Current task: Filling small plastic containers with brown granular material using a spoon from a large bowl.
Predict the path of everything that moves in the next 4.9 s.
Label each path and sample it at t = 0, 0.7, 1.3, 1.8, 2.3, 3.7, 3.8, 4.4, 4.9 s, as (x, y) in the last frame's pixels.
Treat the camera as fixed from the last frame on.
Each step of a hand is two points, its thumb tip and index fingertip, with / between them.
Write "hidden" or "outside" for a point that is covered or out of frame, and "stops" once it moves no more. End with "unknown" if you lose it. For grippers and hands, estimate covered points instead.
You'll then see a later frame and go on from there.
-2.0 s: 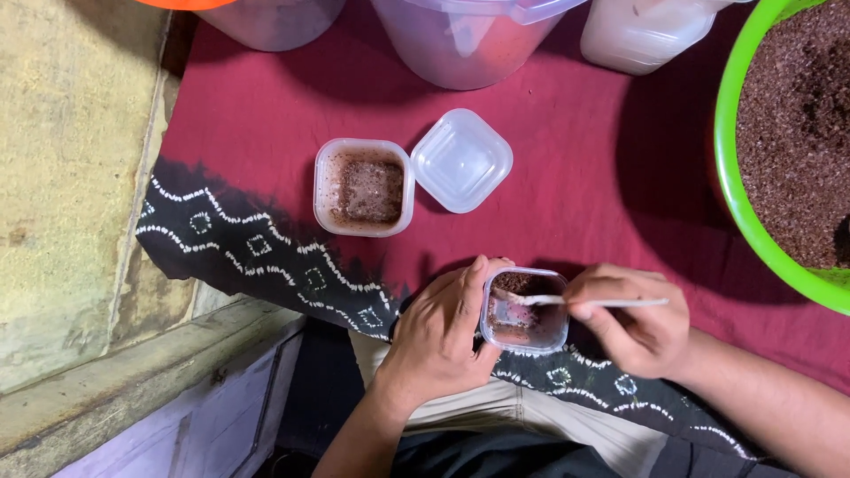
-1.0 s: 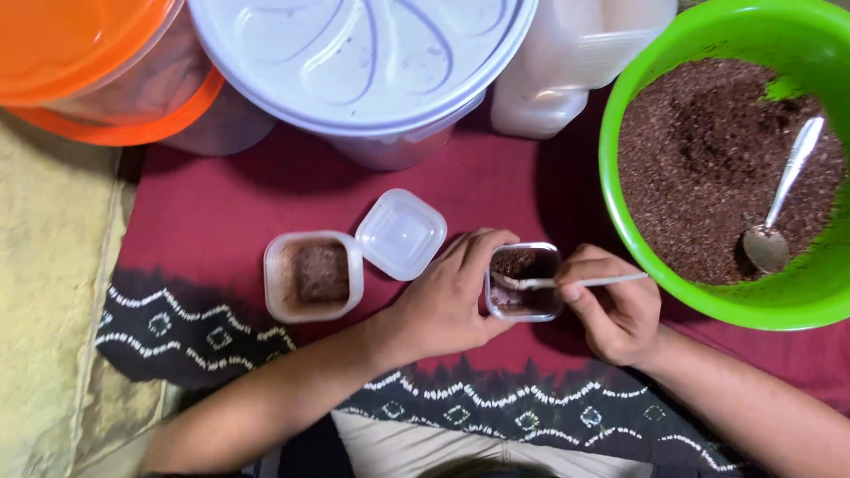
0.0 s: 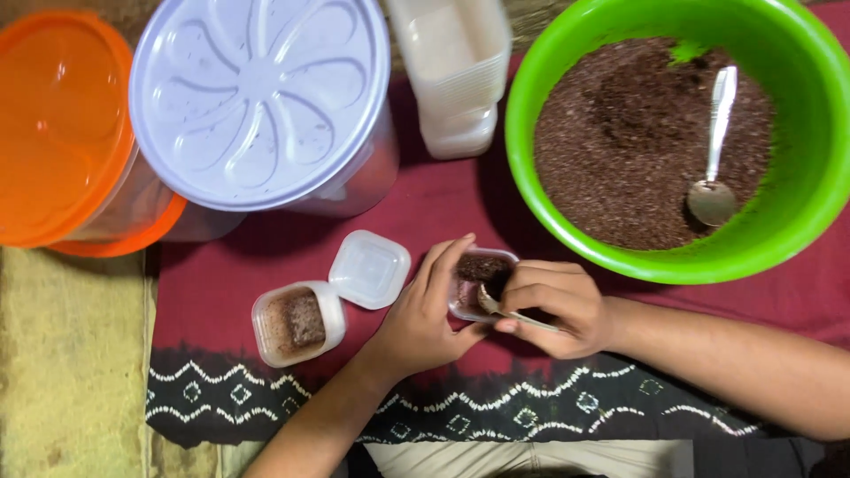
small clear square plastic container: (482, 284) (516, 294) (543, 294) (533, 295) (537, 300) (538, 302) (533, 299) (521, 263) (506, 259)
white plastic spoon: (511, 315) (543, 347) (578, 316) (575, 305) (575, 305) (575, 305) (575, 305) (575, 305) (542, 263)
large green bowl of brown granules: (680, 135) (680, 135) (680, 135) (680, 135) (648, 129) (758, 143) stops
left hand: (490, 317)/(473, 235) (513, 342)/(513, 235) (529, 338)/(532, 243) (520, 336)/(529, 249) (538, 353)/(540, 236) (543, 346)/(539, 227) (542, 343)/(535, 226) (531, 306)/(505, 196) (506, 299)/(494, 192)
right hand: (498, 320)/(499, 317) (559, 363)/(555, 347) (572, 330)/(571, 309) (686, 334)/(747, 250) (785, 160)/(805, 126) outside outside (582, 271)/(584, 206) (543, 274)/(533, 258)

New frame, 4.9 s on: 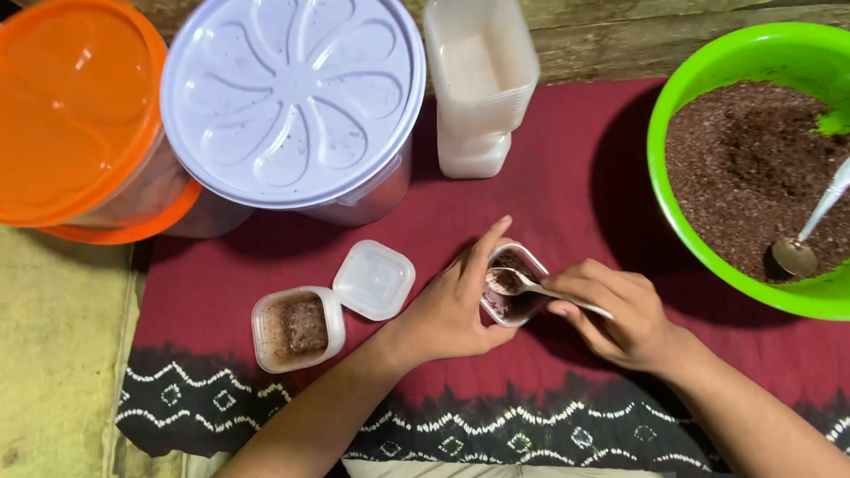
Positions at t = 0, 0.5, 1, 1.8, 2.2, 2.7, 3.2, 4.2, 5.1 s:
small clear square plastic container: (511, 284) (513, 286) (518, 292) (521, 292) (522, 285) (526, 280) (525, 280) (530, 298) (529, 289)
white plastic spoon: (545, 291) (568, 322) (568, 334) (568, 348) (574, 317) (556, 332) (565, 310) (567, 320) (556, 322)
left hand: (507, 323)/(505, 218) (508, 321)/(513, 229) (507, 322)/(523, 238) (506, 320)/(521, 243) (520, 311)/(518, 238) (523, 301)/(512, 239) (535, 299)/(515, 238) (530, 321)/(531, 250) (533, 319)/(519, 238)
right hand: (548, 301)/(539, 285) (567, 346)/(567, 326) (567, 352)/(567, 330) (561, 363)/(570, 349) (573, 321)/(574, 320) (562, 346)/(556, 336) (554, 333)/(566, 320) (586, 334)/(572, 320) (565, 350)/(565, 329)

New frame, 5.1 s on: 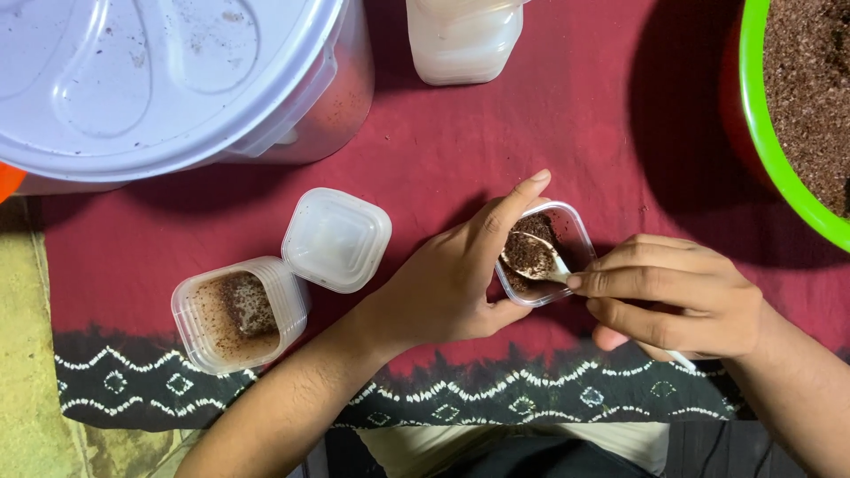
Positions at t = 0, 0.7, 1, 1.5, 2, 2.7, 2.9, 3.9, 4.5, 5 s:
small clear square plastic container: (546, 254) (545, 254) (547, 254) (548, 255) (547, 256) (548, 257) (548, 258) (552, 264) (553, 269) (551, 274)
white plastic spoon: (574, 283) (576, 277) (573, 283) (574, 283) (571, 286) (584, 296) (582, 293) (607, 265) (592, 264) (599, 263)
left hand: (547, 287)/(537, 187) (548, 292)/(539, 188) (548, 293)/(539, 186) (548, 291)/(542, 185) (549, 290)/(541, 185) (544, 288)/(544, 188) (544, 286)/(548, 191) (545, 304)/(551, 192) (541, 299)/(556, 199) (532, 311)/(562, 200)
right hand: (593, 337)/(594, 309) (571, 327)/(592, 297) (571, 335)/(591, 301) (568, 332)/(585, 302) (570, 336)/(583, 303) (601, 342)/(599, 311) (594, 336)/(594, 309) (642, 271)/(610, 256) (618, 266)/(588, 258) (627, 267)/(595, 259)

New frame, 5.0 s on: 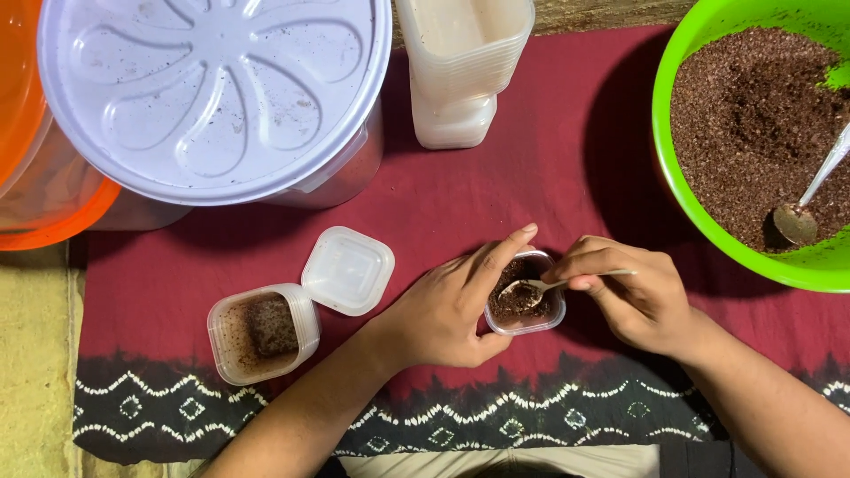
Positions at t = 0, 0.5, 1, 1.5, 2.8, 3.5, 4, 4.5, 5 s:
small clear square plastic container: (525, 292) (517, 291) (518, 288) (520, 287) (531, 288) (562, 280) (608, 245) (572, 219) (581, 219)
white plastic spoon: (560, 281) (563, 279) (562, 278) (563, 276) (646, 336) outside outside outside outside
left hand: (511, 327)/(528, 231) (525, 342)/(528, 226) (525, 333)/(517, 218) (512, 329)/(518, 222) (545, 330)/(520, 210) (583, 323)/(539, 201) (629, 282)/(586, 169) (599, 258)/(539, 149) (605, 261)/(549, 149)
right hand: (581, 283)/(558, 279) (587, 282)/(565, 275) (590, 281)/(569, 277) (591, 276)/(573, 273) (654, 353)/(632, 333) outside outside outside outside

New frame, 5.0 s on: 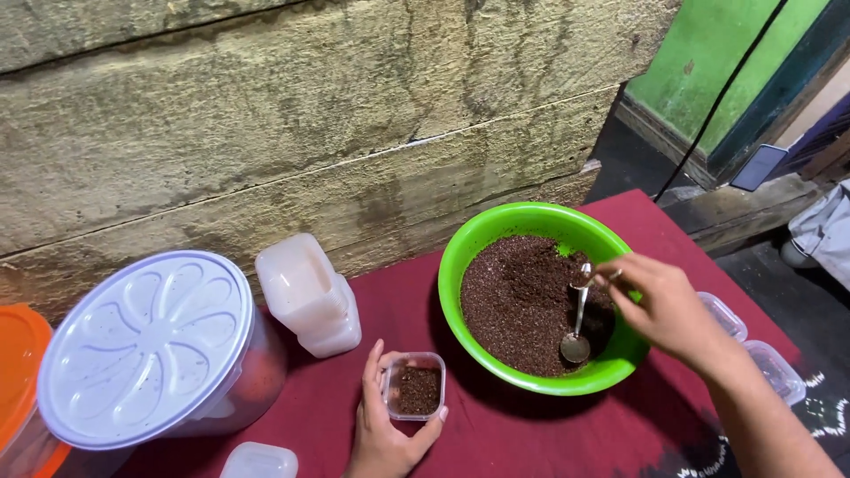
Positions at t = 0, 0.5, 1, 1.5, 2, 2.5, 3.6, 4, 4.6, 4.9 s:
small clear square plastic container: (414, 385) (414, 387) (416, 387) (418, 386) (414, 388) (423, 400) (429, 407) (428, 401) stops
white plastic spoon: (594, 276) (587, 279) (582, 244) (571, 246) (587, 247) (576, 273) (599, 258) (570, 241) (573, 250) (573, 250)
left hand: (444, 413)/(378, 344) (442, 413)/(379, 343) (445, 414)/(381, 343) (446, 415)/(381, 344) (443, 416)/(376, 346) (454, 426)/(382, 356) (460, 437)/(388, 365) (456, 430)/(384, 359) stops
right hand: (601, 286)/(593, 276) (600, 319)/(581, 289) (585, 254)/(581, 243) (572, 249)/(564, 246) (596, 247)/(589, 243) (594, 281)/(584, 269) (600, 262)/(615, 241) (578, 242)/(595, 211) (578, 307)/(572, 305) (574, 306)/(586, 295)

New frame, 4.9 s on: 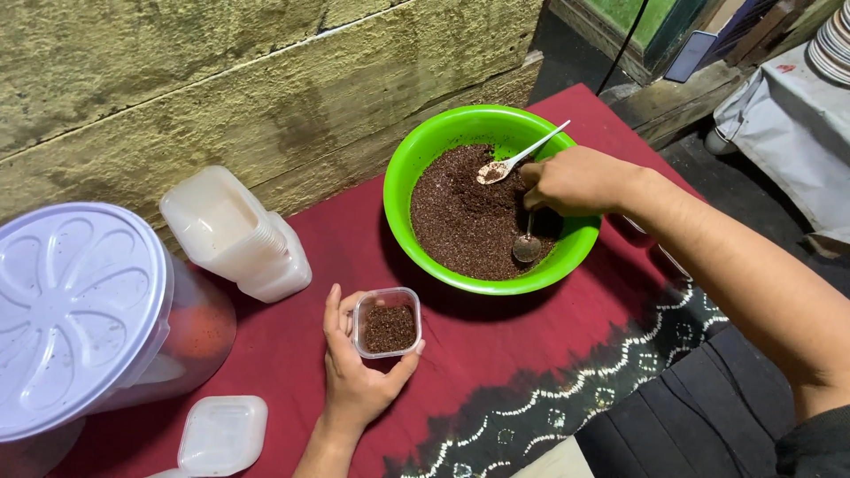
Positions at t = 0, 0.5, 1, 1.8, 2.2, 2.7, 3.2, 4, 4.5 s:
small clear square plastic container: (386, 323) (385, 323) (388, 322) (393, 319) (362, 377) (329, 375) (325, 368) (329, 379) (324, 376)
metal spoon: (530, 222) (531, 222) (542, 208) (565, 197) (535, 240) (344, 379) (342, 376) (368, 396) (352, 392)
left hand: (419, 345)/(334, 288) (418, 345)/(335, 287) (419, 344)/(337, 286) (423, 341)/(339, 283) (391, 404)/(319, 335) (348, 416)/(290, 335) (344, 403)/(292, 333) (331, 411)/(305, 337) (340, 397)/(298, 336)
right hand: (524, 210)/(536, 198) (537, 203)/(521, 200) (590, 203)/(562, 199) (568, 202)/(580, 197) (555, 234)/(560, 223) (370, 380)/(366, 381) (351, 397)/(351, 388) (380, 413)/(367, 405) (365, 413)/(371, 408)

